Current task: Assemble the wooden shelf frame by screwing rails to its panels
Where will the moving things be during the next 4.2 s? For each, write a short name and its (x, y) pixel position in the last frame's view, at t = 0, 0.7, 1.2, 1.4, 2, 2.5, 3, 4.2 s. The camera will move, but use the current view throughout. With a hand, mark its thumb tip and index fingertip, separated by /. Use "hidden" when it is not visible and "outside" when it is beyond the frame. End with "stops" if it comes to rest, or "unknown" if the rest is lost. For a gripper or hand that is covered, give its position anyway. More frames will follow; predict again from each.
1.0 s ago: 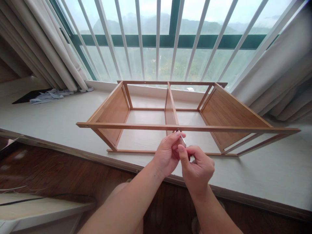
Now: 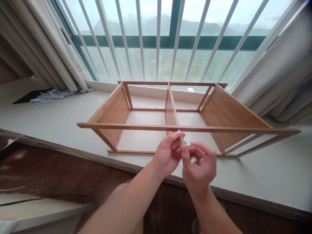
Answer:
right hand: (182, 149)/(192, 144) (183, 149)/(192, 144) (182, 149)/(192, 143) (182, 148)/(185, 148) (182, 150)/(189, 147) (183, 149)/(189, 146) (181, 149)/(183, 152) (180, 149)/(183, 150)

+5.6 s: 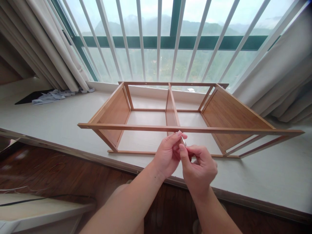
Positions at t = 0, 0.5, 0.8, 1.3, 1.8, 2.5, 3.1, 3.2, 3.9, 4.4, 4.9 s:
right hand: (182, 148)/(185, 151) (181, 149)/(189, 147) (183, 148)/(194, 144) (181, 149)/(184, 151) (181, 149)/(187, 148) (184, 149)/(193, 143) (183, 148)/(189, 143) (184, 147)/(186, 141) (183, 147)/(183, 145) (181, 146)/(182, 147) (182, 148)/(189, 146)

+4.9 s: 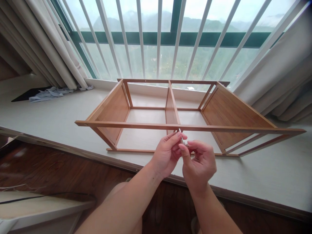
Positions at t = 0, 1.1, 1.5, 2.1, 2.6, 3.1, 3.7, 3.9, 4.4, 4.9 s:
right hand: (182, 147)/(189, 144) (180, 146)/(176, 152) (179, 146)/(176, 153) (188, 141)/(189, 158) (184, 140)/(189, 158) (191, 138)/(185, 153) (185, 143)/(182, 151) (184, 144)/(184, 153) (186, 143)/(184, 156) (184, 144)/(184, 157)

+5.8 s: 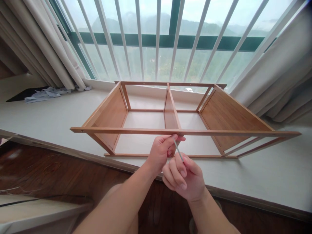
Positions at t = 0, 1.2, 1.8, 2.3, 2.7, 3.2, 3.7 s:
silver hex key: (178, 151) (178, 189) (172, 201) (165, 214) (159, 221) (153, 222) (151, 217)
wooden shelf frame: (172, 114) (171, 116) (170, 114) (170, 117) (173, 126) (173, 134) (174, 135)
left hand: (177, 134)/(184, 141) (183, 148)/(179, 145) (181, 145)/(177, 146) (181, 149)/(180, 148) (184, 166)/(182, 167) (179, 182)/(178, 183) (179, 188)/(178, 183)
right hand: (183, 155)/(189, 175) (183, 198)/(190, 210) (179, 215)/(185, 230) (172, 230)/outside outside outside outside

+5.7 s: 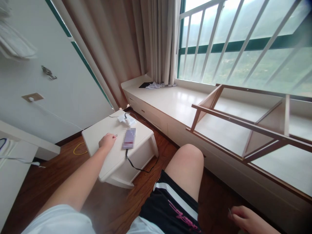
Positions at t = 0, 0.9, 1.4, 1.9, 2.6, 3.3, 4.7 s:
silver hex key: (230, 212) (229, 189) (241, 187) (239, 185) (240, 188) (238, 188) (240, 184)
small metal screw: (116, 136) (223, 157) (243, 162) (243, 160) (244, 160) (247, 161) (245, 159)
left hand: (115, 138)/(115, 140) (224, 156)/(223, 161) (247, 164)/(241, 164) (245, 161)/(242, 162) (244, 162)/(242, 160) (246, 161)/(244, 160) (246, 159)/(244, 160)
right hand: (227, 214)/(238, 226) (233, 196)/(234, 203) (244, 193)/(246, 202) (241, 191)/(248, 201) (240, 193)/(249, 203) (239, 194)/(248, 204) (240, 189)/(249, 200)

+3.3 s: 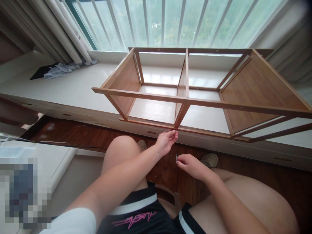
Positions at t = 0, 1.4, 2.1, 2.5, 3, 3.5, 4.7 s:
silver hex key: (176, 158) (176, 155) (175, 142) (173, 138) stops
left hand: (175, 131)/(174, 131) (175, 129)/(175, 130) (173, 133)/(177, 138) (175, 134)/(176, 135) (175, 132)/(175, 133) stops
right hand: (178, 163)/(184, 168) (177, 160)/(183, 165) (175, 147)/(180, 153) (173, 142)/(175, 147) (173, 140)/(174, 145) (173, 139)/(174, 144) (174, 138)/(174, 142)

